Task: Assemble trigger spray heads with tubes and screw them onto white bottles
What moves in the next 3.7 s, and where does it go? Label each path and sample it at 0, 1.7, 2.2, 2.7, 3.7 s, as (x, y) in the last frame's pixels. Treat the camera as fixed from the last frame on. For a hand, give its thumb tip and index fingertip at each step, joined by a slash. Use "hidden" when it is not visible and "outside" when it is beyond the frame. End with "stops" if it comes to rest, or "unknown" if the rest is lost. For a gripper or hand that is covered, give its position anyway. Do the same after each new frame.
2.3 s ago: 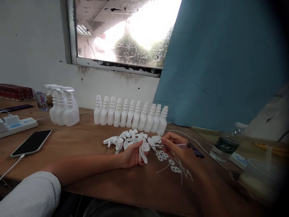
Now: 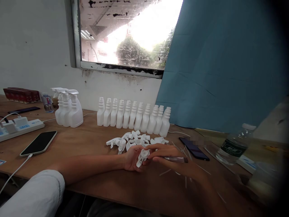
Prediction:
metal pick tool: (176, 159) hidden (197, 162) (196, 152) hidden
white trigger spray head: (143, 157) (130, 151) (130, 151) (130, 151) hidden
white plastic bottle: (76, 115) (76, 115) (77, 115) (84, 109) (164, 165)
white trigger spray head: (72, 92) (72, 92) (74, 92) (88, 85) (204, 122)
left hand: (146, 149)/(147, 158) (132, 124)/(131, 123) (76, 93)/(72, 89) (87, 84)/(87, 78) (156, 164)/(157, 155)

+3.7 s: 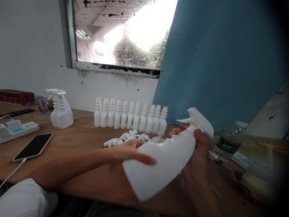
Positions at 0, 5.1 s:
white plastic bottle: (160, 166) (94, 105)
white trigger spray head: (199, 121) (122, 163)
left hand: (153, 164)/(154, 155) (128, 170)/(130, 169)

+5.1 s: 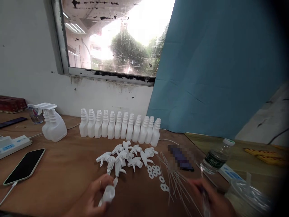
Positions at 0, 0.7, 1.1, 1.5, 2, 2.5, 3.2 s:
metal pick tool: hidden (153, 201) (146, 213) (147, 206) (152, 199) (148, 207) (171, 190)
white trigger spray head: (109, 193) (125, 188) (126, 191) (125, 190) (128, 196) (125, 187) (120, 175)
left hand: (114, 200)/(117, 195) (130, 199)/(131, 187) (127, 197)/(130, 188) (125, 196)/(129, 187) (126, 198)/(131, 192) (127, 196)/(129, 186) (115, 183)/(118, 174)

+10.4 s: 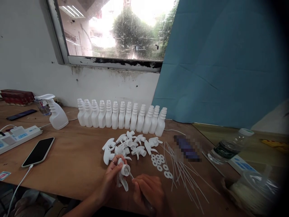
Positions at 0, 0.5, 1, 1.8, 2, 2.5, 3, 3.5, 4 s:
metal pick tool: (144, 197) (150, 183) (149, 179) (147, 178) (146, 178) (145, 177) (146, 177) (145, 188) (146, 179)
white trigger spray head: (124, 172) (126, 180) (126, 182) (125, 180) (124, 182) (123, 180) (122, 178) (123, 174) (124, 180)
left hand: (123, 162)/(123, 160) (128, 169)/(128, 168) (129, 170)/(130, 171) (128, 169)/(129, 170) (128, 169)/(129, 171) (127, 168)/(128, 170) (125, 165)/(127, 166) (123, 163)/(124, 162) (127, 167)/(128, 169)
right hand: (136, 181)/(130, 191) (145, 169)/(140, 186) (144, 164)/(141, 180) (145, 162)/(141, 178) (143, 163)/(139, 179) (143, 161)/(139, 177) (145, 161)/(139, 177) (140, 173)/(135, 184) (141, 165)/(138, 179)

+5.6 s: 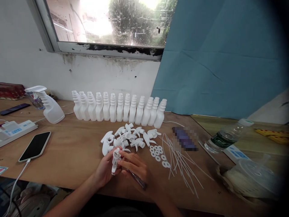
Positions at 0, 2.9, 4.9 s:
metal pick tool: (136, 178) (189, 183) hidden
white trigger spray head: (116, 159) (96, 140) (96, 140)
white plastic bottle: (53, 112) (57, 106) (66, 109)
white trigger spray head: (38, 90) (56, 75) (211, 134)
left hand: (118, 149)/(121, 149) (61, 112)/(51, 113) (72, 114)/(67, 116)
right hand: (124, 171)/(117, 164) (177, 165)/(172, 164) (197, 134)/(200, 144)

